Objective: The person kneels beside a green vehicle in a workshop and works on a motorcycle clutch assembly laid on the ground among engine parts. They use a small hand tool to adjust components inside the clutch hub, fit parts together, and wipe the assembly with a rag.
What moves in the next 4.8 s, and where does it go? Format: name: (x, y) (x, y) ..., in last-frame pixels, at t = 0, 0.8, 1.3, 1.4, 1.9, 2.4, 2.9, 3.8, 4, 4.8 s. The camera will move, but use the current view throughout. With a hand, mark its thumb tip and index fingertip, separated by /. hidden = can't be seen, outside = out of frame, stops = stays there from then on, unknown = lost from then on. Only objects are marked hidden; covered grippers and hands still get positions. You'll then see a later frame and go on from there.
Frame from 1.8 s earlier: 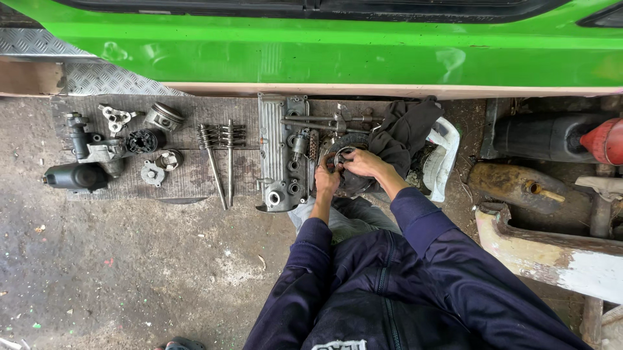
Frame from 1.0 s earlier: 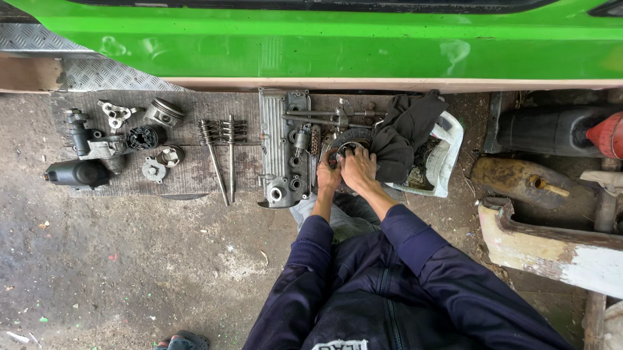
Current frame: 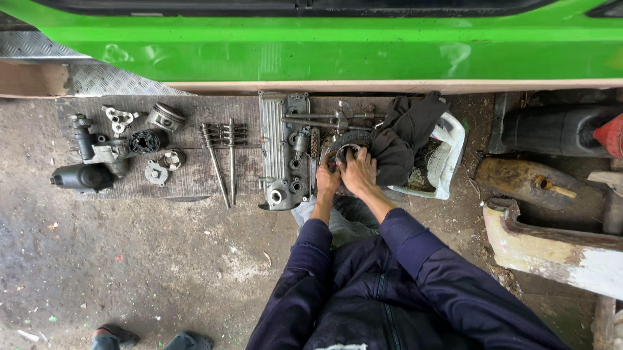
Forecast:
round metal piston: (349, 156) (349, 157) (352, 156) (350, 155) (356, 151) (363, 158) (367, 161) stops
left hand: (343, 158)/(337, 144) (347, 158)/(336, 146) (348, 156)/(338, 171) (348, 155)/(339, 170) (354, 149)/(339, 161) (363, 152)/(336, 158) (365, 154)/(339, 147) (365, 153)/(347, 155) (366, 157)/(350, 157) (364, 158)/(348, 161)
right hand: (336, 160)/(348, 149) (356, 161)/(357, 150) (365, 157)/(346, 142) (361, 156)/(349, 144) (368, 153)/(361, 140) (373, 166)/(382, 157) (398, 181)/(392, 161) (372, 170)/(378, 160) (374, 179)/(382, 170) (375, 172)/(378, 158)

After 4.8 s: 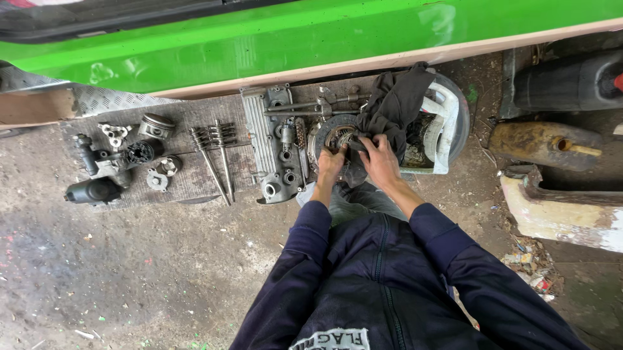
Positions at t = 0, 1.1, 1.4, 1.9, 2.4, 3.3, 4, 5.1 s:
round metal piston: (353, 145) (358, 148) (358, 149) (355, 148) (358, 146) (325, 112) (337, 117) (337, 132)
dark grey rag: (391, 114) (394, 115) (394, 115) (394, 114) (395, 115) (406, 118) (407, 120) (397, 114)
left hand: (349, 141)/(335, 146) (350, 145)/(337, 148) (351, 144)/(338, 146) (350, 143)/(335, 139) (357, 145)/(338, 139) (326, 131)/(311, 120) (334, 133)/(323, 127) (345, 144)/(305, 133)
right hand: (362, 154)/(363, 139) (355, 175)/(358, 167) (356, 177)/(351, 165) (356, 172)/(352, 160) (362, 173)/(362, 166) (415, 130)/(412, 107) (398, 127)/(395, 105) (376, 143)/(360, 124)

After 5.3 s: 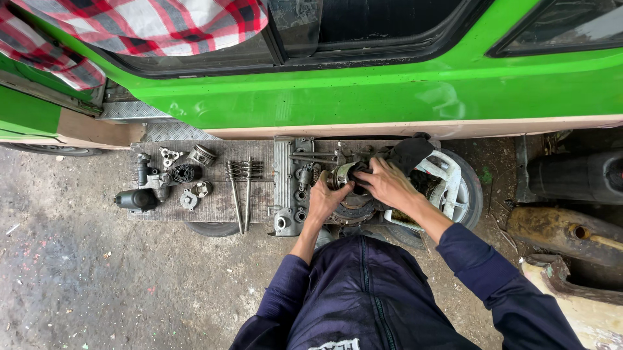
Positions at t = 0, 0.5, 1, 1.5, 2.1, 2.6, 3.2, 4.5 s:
round metal piston: (346, 175) (354, 184) (357, 168) (353, 170) (355, 175) (350, 159) (354, 158) (358, 167)
dark grey rag: (399, 162) (397, 164) (399, 170) (391, 170) (390, 171) (418, 151) (391, 156) (392, 154)
left hand: (351, 186)/(323, 173) (361, 191)/(339, 179) (354, 179)/(339, 167) (343, 177)/(340, 170) (346, 182)/(341, 175) (341, 169)/(334, 157) (344, 167)/(338, 155) (361, 180)/(343, 165)
right hand: (366, 189)/(357, 173) (378, 190)/(376, 181) (393, 195)/(384, 172) (394, 182)/(393, 160) (393, 157)/(390, 160) (454, 150)/(446, 136) (400, 170)/(387, 162) (370, 183)/(369, 166)

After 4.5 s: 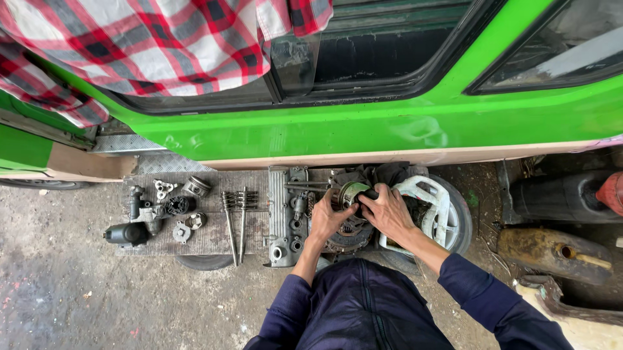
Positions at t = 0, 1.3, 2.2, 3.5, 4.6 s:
round metal piston: (353, 194) (353, 198) (364, 199) (360, 190) (352, 178)
dark grey rag: (385, 182) (379, 182) (379, 184) (385, 188) (384, 197)
left hand: (357, 207)/(339, 194) (357, 210)/(339, 190) (367, 212)/(351, 191) (364, 198)/(344, 184) (340, 185)/(335, 178)
right hand: (365, 210)/(364, 193) (359, 213)/(361, 200) (369, 219)/(376, 205) (367, 211)/(372, 197) (398, 190)/(396, 181)

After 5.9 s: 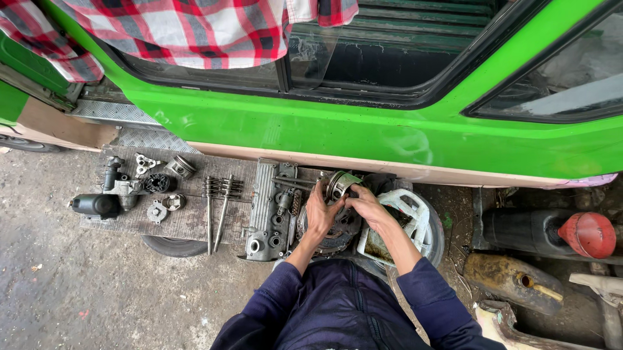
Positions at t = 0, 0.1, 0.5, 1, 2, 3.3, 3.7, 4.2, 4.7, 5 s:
dark grey rag: (365, 192) (367, 191) (363, 193) (369, 202) (365, 200) (364, 199) (362, 205) (366, 203) (363, 195) (363, 195)
left hand: (347, 198)/(327, 180) (347, 199)/(327, 182) (345, 199)/(327, 181) (326, 184)/(320, 179) (339, 190)/(327, 174) (342, 198)/(322, 181) (325, 187)/(322, 185) (331, 188)/(328, 188) (343, 196)/(325, 190) (343, 199)/(324, 189)
right hand: (345, 203)/(351, 184) (347, 203)/(352, 186) (347, 203)/(350, 189) (381, 209)/(386, 190) (362, 215)/(362, 197) (346, 218)/(346, 207) (378, 204)/(382, 190) (370, 198)/(370, 184) (356, 201)/(353, 186) (353, 207)/(353, 190)

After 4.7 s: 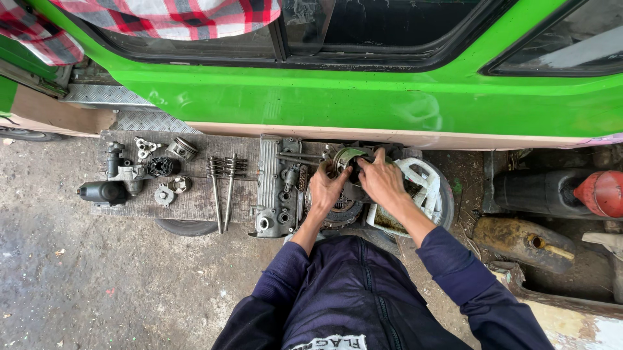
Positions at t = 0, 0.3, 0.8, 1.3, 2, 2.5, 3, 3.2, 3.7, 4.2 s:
round metal piston: (349, 161) (348, 162) (353, 162) (354, 164) (352, 160) (355, 163) (353, 164) (353, 165) (343, 160) (334, 154)
left hand: (351, 168)/(332, 163) (351, 171)/(330, 162) (356, 172)/(332, 161) (356, 174)/(332, 159) (354, 172)/(329, 157) (353, 177)/(328, 159) (347, 170)/(335, 166) (341, 172)/(335, 169) (331, 166)/(326, 163) (320, 159)/(316, 158)
right hand: (364, 173)/(361, 157) (362, 179)/(361, 161) (361, 184)/(363, 165) (362, 185)/(362, 165) (360, 181)/(356, 161) (359, 185)/(361, 166) (374, 176)/(375, 167) (385, 181)/(381, 183) (375, 179)/(379, 168) (371, 179)/(378, 167)

